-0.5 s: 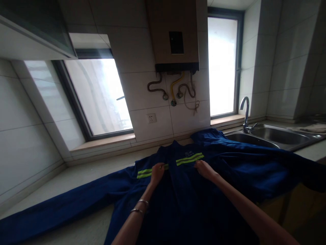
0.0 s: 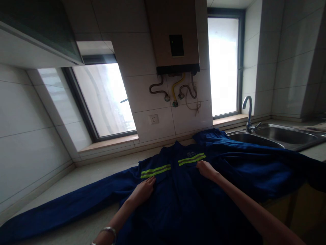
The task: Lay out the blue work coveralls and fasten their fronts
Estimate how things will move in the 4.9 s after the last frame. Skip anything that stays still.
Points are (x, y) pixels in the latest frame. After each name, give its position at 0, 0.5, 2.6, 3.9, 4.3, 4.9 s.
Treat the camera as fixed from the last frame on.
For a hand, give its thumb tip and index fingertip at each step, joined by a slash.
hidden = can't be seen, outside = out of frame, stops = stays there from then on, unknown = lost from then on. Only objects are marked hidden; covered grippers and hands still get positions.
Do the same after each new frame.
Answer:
blue work jacket with reflective stripes: (179, 195) (179, 191) hidden hidden hidden (187, 198)
left hand: (151, 188)/(158, 180) (156, 171)/(156, 164) unknown
right hand: (201, 169)/(199, 171) (181, 161)/(181, 155) unknown

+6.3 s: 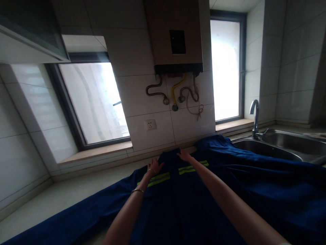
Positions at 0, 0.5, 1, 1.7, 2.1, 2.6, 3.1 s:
blue work jacket with reflective stripes: (179, 205) (180, 203) (180, 200) (178, 194) (179, 196) (181, 204) (181, 208)
left hand: (163, 163)/(157, 158) (164, 153)/(164, 152) (160, 153)/(161, 154) (151, 142)/(153, 141) (158, 138)/(155, 135) (175, 171)/(171, 165) (181, 194)/(177, 182)
right hand: (178, 155)/(180, 154) (180, 146)/(182, 146) (181, 139)/(179, 137) (186, 129)/(186, 130) (181, 131)/(182, 127) (173, 167)/(176, 162) unknown

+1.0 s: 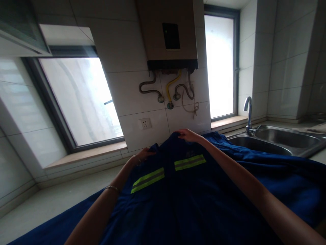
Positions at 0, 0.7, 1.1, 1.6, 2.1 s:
blue work jacket with reflective stripes: (176, 201) (175, 194) (175, 196) (178, 203) (178, 208)
left hand: (155, 152)/(157, 154) (146, 142)/(148, 141) (153, 138)/(150, 134) (171, 170)/(167, 164) (178, 194)/(174, 181)
right hand: (177, 138)/(175, 136) (181, 127)/(182, 129) (177, 130)/(178, 125) (169, 167)/(173, 161) unknown

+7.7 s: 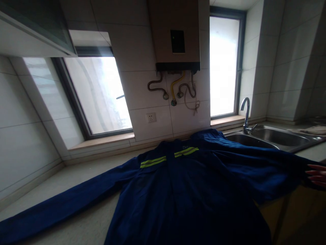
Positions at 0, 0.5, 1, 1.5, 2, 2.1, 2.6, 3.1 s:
blue work jacket with reflective stripes: (178, 191) (179, 192) (179, 193) (180, 195) (178, 196) stops

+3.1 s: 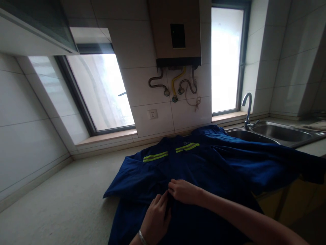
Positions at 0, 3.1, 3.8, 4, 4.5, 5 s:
left hand: (168, 208)/(174, 195) (94, 179)/(95, 177) (162, 181)/(167, 171) (164, 178)/(168, 175) (166, 178)/(170, 176) (169, 181)/(174, 181)
right hand: (171, 194)/(173, 193) (190, 164)/(178, 159) (180, 196)/(170, 189) (177, 194)/(170, 186) (176, 189)/(171, 184) (180, 184)/(174, 182)

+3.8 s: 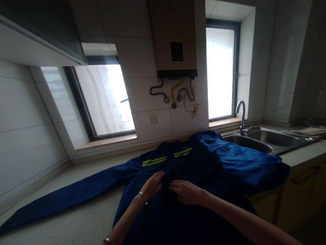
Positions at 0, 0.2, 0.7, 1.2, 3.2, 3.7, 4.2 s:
left hand: (161, 184)/(166, 174) (163, 180)/(167, 178) (165, 181)/(169, 179) (168, 183)/(172, 183) (142, 182)/(138, 175) unknown
right hand: (178, 197)/(168, 190) (175, 195)/(169, 188) (174, 191)/(170, 187) (178, 186)/(172, 184) unknown

